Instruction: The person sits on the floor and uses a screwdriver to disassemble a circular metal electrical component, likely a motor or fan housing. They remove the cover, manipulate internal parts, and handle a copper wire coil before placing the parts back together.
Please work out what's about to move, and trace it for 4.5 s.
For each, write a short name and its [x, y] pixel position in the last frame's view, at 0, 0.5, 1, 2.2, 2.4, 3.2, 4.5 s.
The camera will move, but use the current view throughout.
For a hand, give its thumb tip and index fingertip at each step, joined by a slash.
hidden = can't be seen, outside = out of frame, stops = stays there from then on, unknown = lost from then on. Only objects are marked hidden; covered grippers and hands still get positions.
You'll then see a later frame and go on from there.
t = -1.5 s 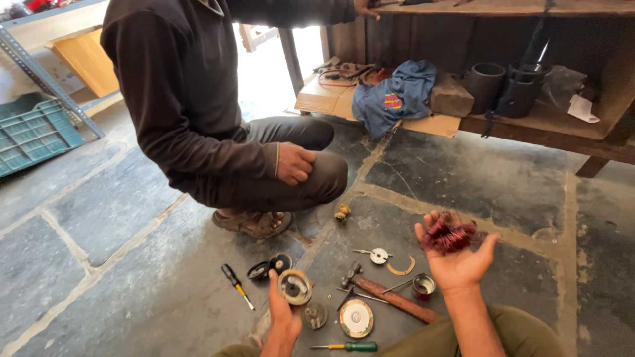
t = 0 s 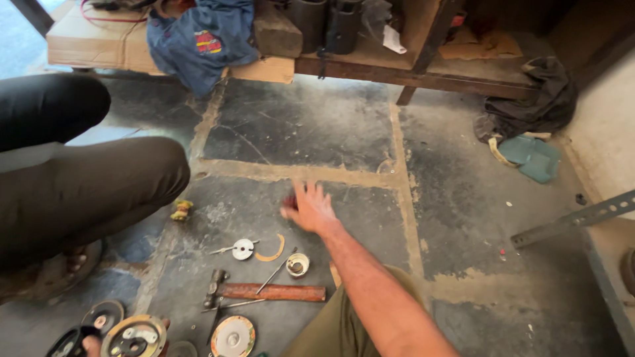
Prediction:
copper wire coil: [290, 203] [291, 214] hidden [311, 208] [311, 208] [311, 208] hidden
round metal motor housing: [134, 339] [134, 335] [145, 342] [170, 343] [172, 334] [150, 316] [224, 319]
red-handled pliers: hidden hidden hidden [206, 226] [206, 226] [180, 228] [257, 293]
left hand: [92, 339]/[134, 318] [104, 330]/[141, 308] [89, 349]/[132, 320] [166, 335]/[153, 331] [163, 326]/[164, 322] [118, 317]/[134, 305] [227, 310]/[205, 299]
right hand: [286, 215]/[296, 182] [293, 229]/[301, 189] [268, 209]/[285, 167] [277, 214]/[279, 209] [264, 221]/[269, 205] [196, 240]/[207, 210] [237, 307]/[233, 301]

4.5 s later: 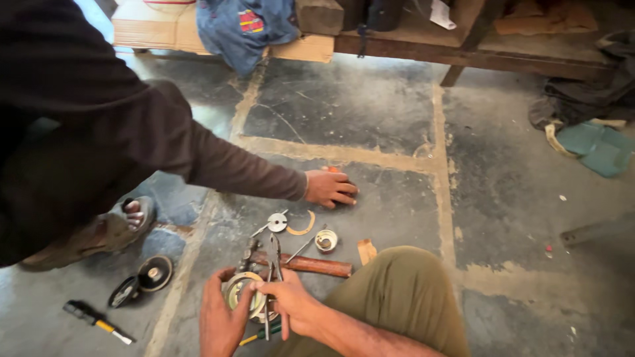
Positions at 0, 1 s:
round metal motor housing: [244, 295] [220, 280]
red-handled pliers: [273, 275] [248, 278]
left hand: [248, 286]/[228, 273] [208, 273]/[221, 272]
right hand: [257, 285]/[254, 279] [260, 281]/[253, 265]

